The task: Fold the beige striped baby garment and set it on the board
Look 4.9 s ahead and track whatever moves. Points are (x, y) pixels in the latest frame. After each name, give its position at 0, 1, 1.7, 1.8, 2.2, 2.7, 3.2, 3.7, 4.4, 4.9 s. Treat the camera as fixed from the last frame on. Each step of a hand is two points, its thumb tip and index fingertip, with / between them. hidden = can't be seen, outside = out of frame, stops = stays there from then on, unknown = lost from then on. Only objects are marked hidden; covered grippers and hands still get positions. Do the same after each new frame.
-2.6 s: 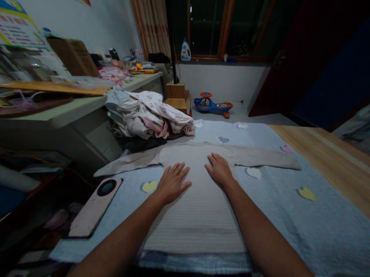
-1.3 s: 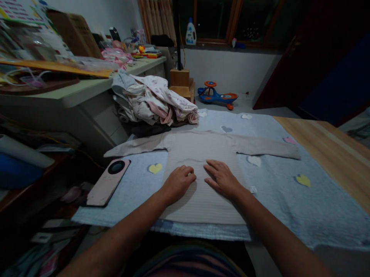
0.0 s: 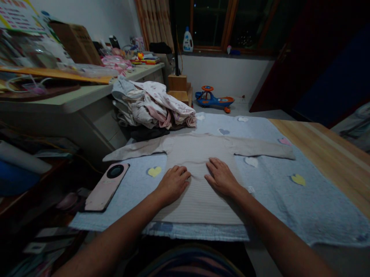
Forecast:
left hand: (188, 183)/(190, 178) (198, 194)/(203, 187) (195, 181)/(194, 182) (195, 180)/(194, 182) (200, 219)/(199, 209) (198, 211)/(200, 209) (201, 204)/(199, 209) (187, 217)/(195, 214) (198, 207)/(202, 209) (193, 215)/(200, 215)
right hand: (206, 177)/(205, 165) (211, 176)/(208, 172) (205, 187)/(208, 187) (205, 186)/(207, 187) (214, 188)/(213, 187) (214, 215)/(214, 205) (220, 210)/(218, 211) (220, 212)/(224, 218) (221, 184)/(221, 186) (221, 186)/(222, 184)

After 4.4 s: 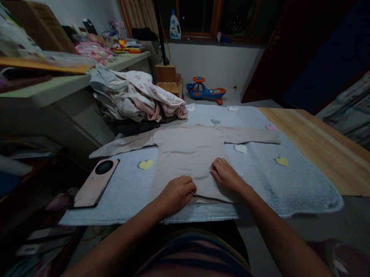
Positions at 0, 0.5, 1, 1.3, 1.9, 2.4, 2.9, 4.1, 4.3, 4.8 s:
left hand: (190, 193)/(193, 195) (186, 201)/(193, 200) (172, 196)/(179, 188) (160, 192)/(157, 178) (159, 188)/(161, 183) (164, 190)/(171, 186) (184, 208)/(191, 200) (206, 205)/(210, 207) (207, 207)/(215, 202) (222, 204)/(225, 203)
right hand: (212, 170)/(212, 173) (212, 173)/(213, 170) (228, 177)/(229, 168) (231, 183)/(234, 175) (233, 182)/(233, 173) (231, 182)/(230, 173) (203, 182)/(195, 171) (207, 162)/(204, 151) (208, 159)/(206, 148) (209, 172)/(203, 159)

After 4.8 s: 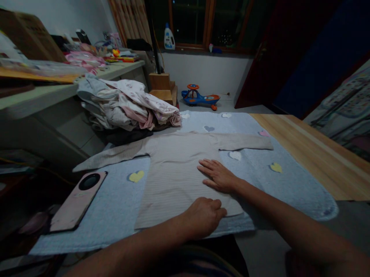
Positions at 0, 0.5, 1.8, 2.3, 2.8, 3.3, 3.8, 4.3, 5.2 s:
left hand: (218, 217)/(221, 216) (218, 221)/(224, 217) (165, 191)/(169, 186) (176, 170)/(175, 158) (188, 164)/(190, 156) (175, 148)/(174, 143) (174, 136)/(173, 133) (182, 140)/(182, 134) (195, 157)/(194, 148)
right hand: (204, 181)/(198, 168) (194, 176)/(189, 163) (185, 162)/(184, 152) (193, 155)/(190, 150) (194, 154)/(190, 148) (197, 151)/(197, 145) (190, 157)/(185, 153) (192, 154)/(191, 147) (203, 151)/(200, 143)

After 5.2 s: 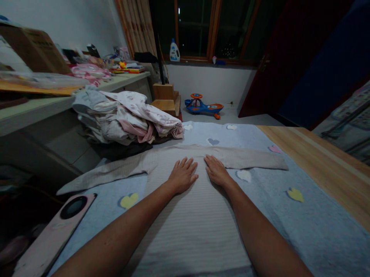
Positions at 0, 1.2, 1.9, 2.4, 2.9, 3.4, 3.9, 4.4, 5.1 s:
left hand: (198, 176)/(197, 164) (182, 169)/(179, 158) (177, 156)/(176, 149) (170, 162)/(168, 154) (168, 163)/(166, 155) (168, 162)/(166, 154) (168, 162)/(166, 154) (168, 163)/(166, 155) (177, 171)/(176, 161)
right hand: (207, 168)/(204, 159) (203, 156)/(206, 149) (202, 158)/(203, 152) (202, 159)/(201, 151) (197, 161)/(199, 153) (209, 155)/(213, 149) (222, 155)/(224, 150) (222, 156)/(219, 151) (205, 160)/(203, 154)

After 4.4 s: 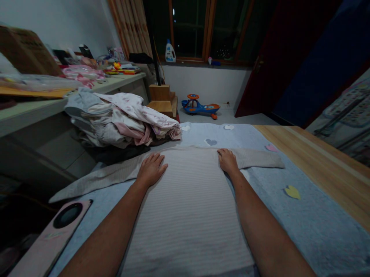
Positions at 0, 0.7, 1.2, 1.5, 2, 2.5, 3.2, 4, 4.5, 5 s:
left hand: (166, 165)/(164, 157) (175, 173)/(174, 162) (175, 172)/(175, 162) (175, 171)/(175, 162) (165, 169)/(172, 162) (170, 169)/(175, 166) (146, 173)/(155, 166) (140, 175)/(145, 174) (143, 169)/(144, 173) (155, 166)/(159, 164)
right hand: (220, 156)/(217, 152) (203, 161)/(201, 154) (194, 166)/(193, 156) (189, 174)/(190, 163) (209, 166)/(202, 159) (199, 170)/(192, 167) (197, 171)/(195, 163) (153, 200)/(150, 185) (153, 204)/(150, 188) (167, 186)/(165, 179)

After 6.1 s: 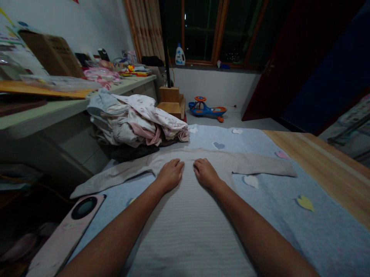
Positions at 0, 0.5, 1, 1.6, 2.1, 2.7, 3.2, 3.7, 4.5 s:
left hand: (181, 170)/(184, 164) (186, 156)/(183, 154) (188, 158)/(186, 153) (188, 159)/(187, 153) (188, 159)/(187, 153) (188, 158)/(187, 152) (188, 158)/(188, 152) (190, 159)/(192, 154) (184, 157)/(184, 147)
right hand: (195, 168)/(193, 167) (199, 163)/(197, 157) (199, 163)/(203, 153) (198, 156)/(202, 153) (199, 157)/(201, 150) (197, 159)/(198, 151) (198, 159)/(199, 151) (195, 159)/(195, 151) (192, 159)/(191, 152)

